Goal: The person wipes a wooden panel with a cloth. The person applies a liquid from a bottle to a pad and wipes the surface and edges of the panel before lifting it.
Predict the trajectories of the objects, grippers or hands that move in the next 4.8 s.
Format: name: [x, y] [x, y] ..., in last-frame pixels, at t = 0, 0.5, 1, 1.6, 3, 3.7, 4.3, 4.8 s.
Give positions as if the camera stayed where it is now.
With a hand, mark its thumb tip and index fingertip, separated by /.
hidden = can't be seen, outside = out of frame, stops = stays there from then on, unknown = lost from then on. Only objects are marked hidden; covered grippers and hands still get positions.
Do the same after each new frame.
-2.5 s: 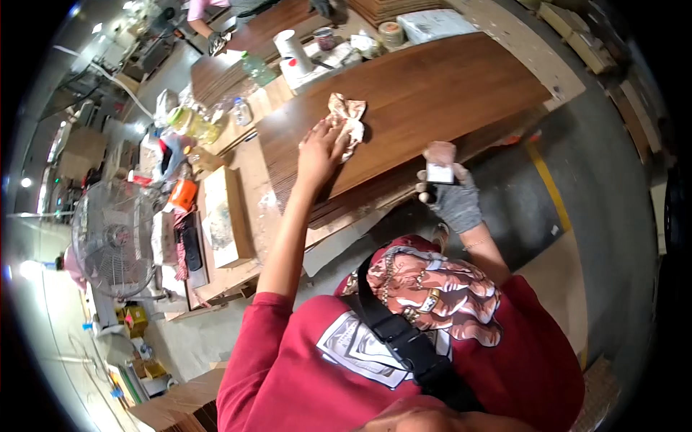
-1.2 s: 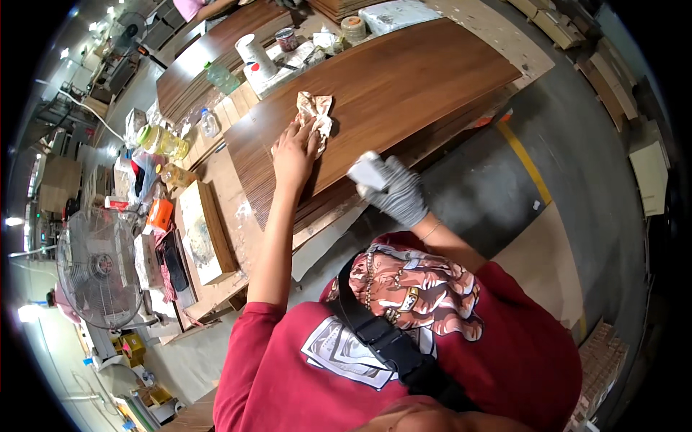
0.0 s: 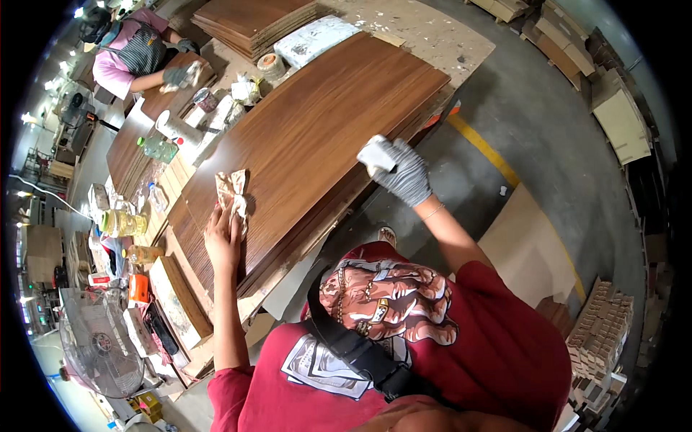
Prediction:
stained white cloth: [232, 197] [233, 194] [235, 193] [237, 193] [235, 196] [244, 199] [249, 207] [354, 146]
small white and brown pad: [376, 153] [467, 80] [418, 119] [293, 236] [216, 219] [185, 271] [200, 280] [171, 232]
left hand: [236, 217]/[231, 201] [234, 220]/[229, 205] [236, 220]/[230, 205] [240, 212]/[235, 195] [231, 234]/[228, 221] [200, 278]/[198, 271] [211, 289]/[210, 280] [182, 247]/[184, 236]
right hand: [370, 169]/[379, 137] [461, 84]/[467, 76] [405, 130]/[417, 105] [292, 252]/[288, 221] [225, 233]/[220, 220] [241, 215]/[230, 193] [246, 216]/[240, 204] [341, 160]/[328, 144]

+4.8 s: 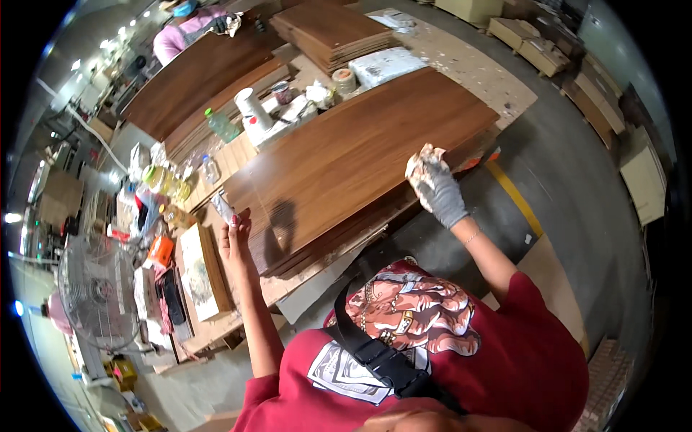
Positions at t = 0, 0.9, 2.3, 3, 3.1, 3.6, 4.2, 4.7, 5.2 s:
stained white cloth: [424, 170] [527, 117] [267, 236] [275, 254] [278, 255] [305, 225] [299, 213] [302, 203] [324, 215]
small white and brown pad: [224, 207] [261, 202] [201, 287] [214, 287] [214, 266] [255, 209] [263, 158] [244, 176] [255, 223]
long brown wooden panel: [362, 154] [362, 154] [355, 166] stops
left hand: [232, 224]/[236, 215] [267, 213]/[272, 205] [211, 298]/[210, 286] [226, 299]/[220, 288] [226, 281]/[219, 269] [265, 223]/[261, 217] [325, 225]/[296, 211] [322, 220]/[304, 209] [320, 220]/[304, 212]
right hand: [411, 180]/[401, 163] [521, 111]/[521, 108] [275, 258]/[264, 243] [284, 268]/[263, 252] [300, 268]/[275, 264] [296, 221]/[277, 204] [261, 158]/[256, 159] [245, 180]/[244, 171] [264, 225]/[251, 215]

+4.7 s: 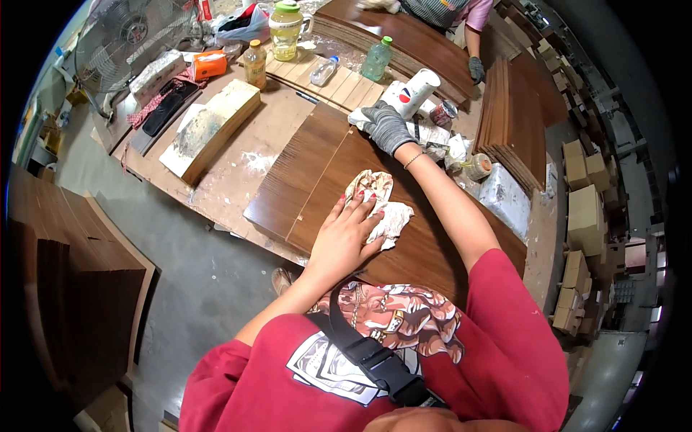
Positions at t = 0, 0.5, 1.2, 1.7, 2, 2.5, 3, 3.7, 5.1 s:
stained white cloth: [379, 205] [381, 232] [382, 202] [383, 202] [382, 198] [381, 202] [381, 202] [382, 208] [382, 233]
small white and brown pad: [358, 119] [330, 165] [288, 231] [287, 235] [291, 217] [290, 227] [295, 223] [358, 115] [330, 165]
right hand: [355, 124]/[361, 116] [335, 177]/[334, 155] [289, 229]/[297, 218] [318, 218]/[328, 193] [303, 229]/[299, 203] [306, 226]/[299, 208] [305, 232]/[294, 211] [359, 123]/[362, 113] [332, 175]/[332, 162]

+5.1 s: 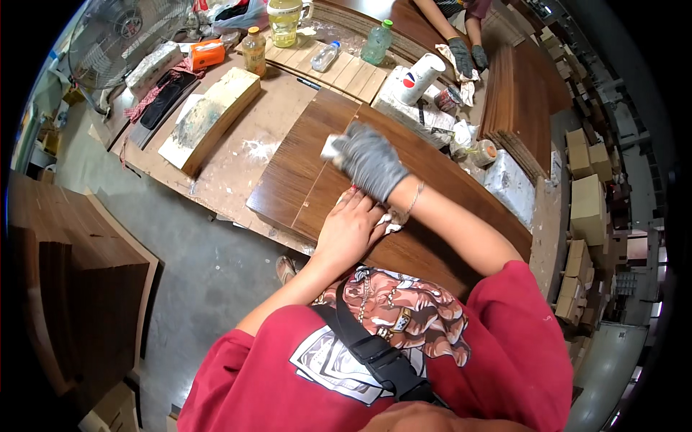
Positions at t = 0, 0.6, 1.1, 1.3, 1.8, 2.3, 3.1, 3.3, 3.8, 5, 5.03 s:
stained white cloth: [387, 218] [387, 195] [387, 193] [385, 193] [382, 146] [352, 119] [333, 152] [354, 117] [309, 219] [442, 228] [440, 208]
small white and brown pad: [333, 149] [353, 119] [286, 233] [280, 247] [440, 144] [439, 137] [440, 138] [434, 137] [435, 136] [505, 323] [503, 323]
long brown wooden panel: [425, 214] [425, 214] [425, 214] [425, 214] [425, 214] [425, 214] [425, 214] [425, 214] [425, 214] [438, 225] [434, 219]
left hand: [379, 227]/[380, 207] [386, 226]/[389, 202] [382, 223]/[387, 199] [378, 224]/[384, 201] [377, 171]/[374, 143] [345, 139]/[344, 117] [319, 181]/[321, 154] [344, 141]/[347, 119] [282, 251]/[304, 225] [397, 241]/[433, 239] [398, 221]/[433, 214]
right hand: [335, 160]/[336, 146] [351, 125]/[357, 117] [295, 225]/[302, 204] [303, 211]/[310, 186] [444, 143]/[442, 133] [447, 141]/[444, 131] [445, 138]/[441, 129] [443, 139]/[437, 129] [444, 136]/[439, 127] [499, 323]/[506, 315] [499, 323]/[507, 317]

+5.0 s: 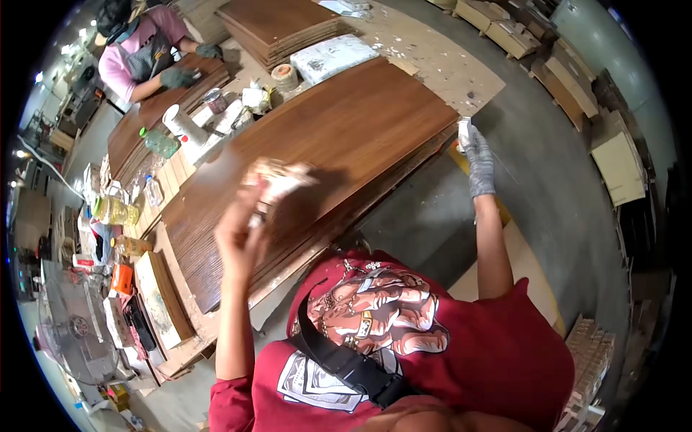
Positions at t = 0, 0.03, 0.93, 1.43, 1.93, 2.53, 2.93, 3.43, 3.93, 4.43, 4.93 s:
stained white cloth: [277, 184] [259, 177] [242, 187] [250, 186] [224, 190] [228, 186] [225, 188] [224, 203] [282, 192] [444, 111] [355, 147]
small white and brown pad: [464, 133] [467, 133] [400, 164] [343, 207] [276, 254] [269, 261] [365, 183] [418, 144] [471, 134] [486, 188] [459, 129]
long brown wooden panel: [330, 153] [327, 153] [327, 150] [320, 149] [303, 154] [305, 152] [305, 152] [305, 152] [305, 152] [305, 152] [299, 159]
left hand: [271, 232]/[278, 201] [255, 222]/[257, 189] [240, 221]/[240, 195] [244, 220]/[244, 194] [226, 215]/[223, 195] [227, 213]/[223, 194] [225, 215]/[221, 196] [227, 233]/[223, 213] [278, 225]/[279, 199] [434, 131]/[449, 124] [352, 175]/[358, 150]
right hand: [459, 140]/[455, 126] [463, 138]/[464, 125] [402, 173]/[414, 144] [344, 218]/[355, 186] [280, 264]/[280, 239] [272, 273]/[265, 250] [353, 197]/[367, 174] [410, 154]/[424, 134] [466, 140]/[475, 131] [484, 193]/[489, 183] [459, 134]/[460, 126]

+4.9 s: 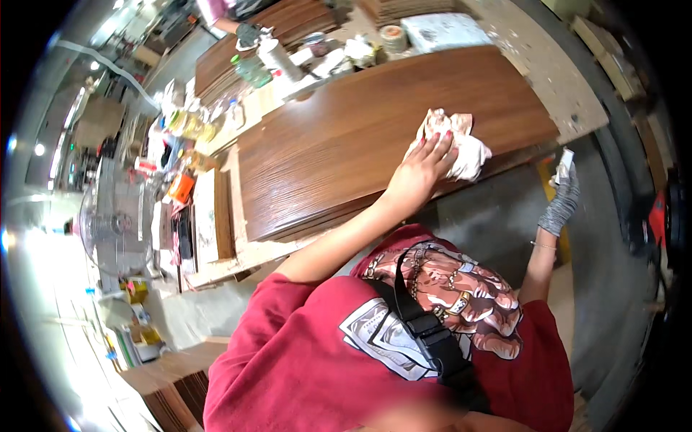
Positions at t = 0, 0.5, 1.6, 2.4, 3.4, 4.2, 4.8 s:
stained white cloth: [454, 145] [300, 207] [388, 126] [338, 151] [298, 124] [288, 122] [286, 123]
small white and brown pad: [564, 166] [474, 107] [562, 120] [360, 113] [271, 121] [261, 120] [257, 121]
long brown wooden panel: [395, 130] [391, 124] [391, 161] [373, 157] stops
white bottle with Pepsi logo: [280, 60] [280, 60] [280, 60] [280, 60] [279, 77] [271, 60] [279, 93]
left hand: [440, 173]/[455, 149] [302, 238]/[300, 215] [390, 154]/[383, 128] [340, 150]/[324, 131] [284, 121]/[262, 121] [275, 124]/[251, 120] [269, 125]/[245, 121]
right hand: [562, 172]/[567, 163] [476, 111]/[478, 98] [568, 122]/[560, 115] [370, 104]/[358, 115] [262, 70]/[265, 40] [259, 44]/[255, 27] [282, 84]/[275, 66]

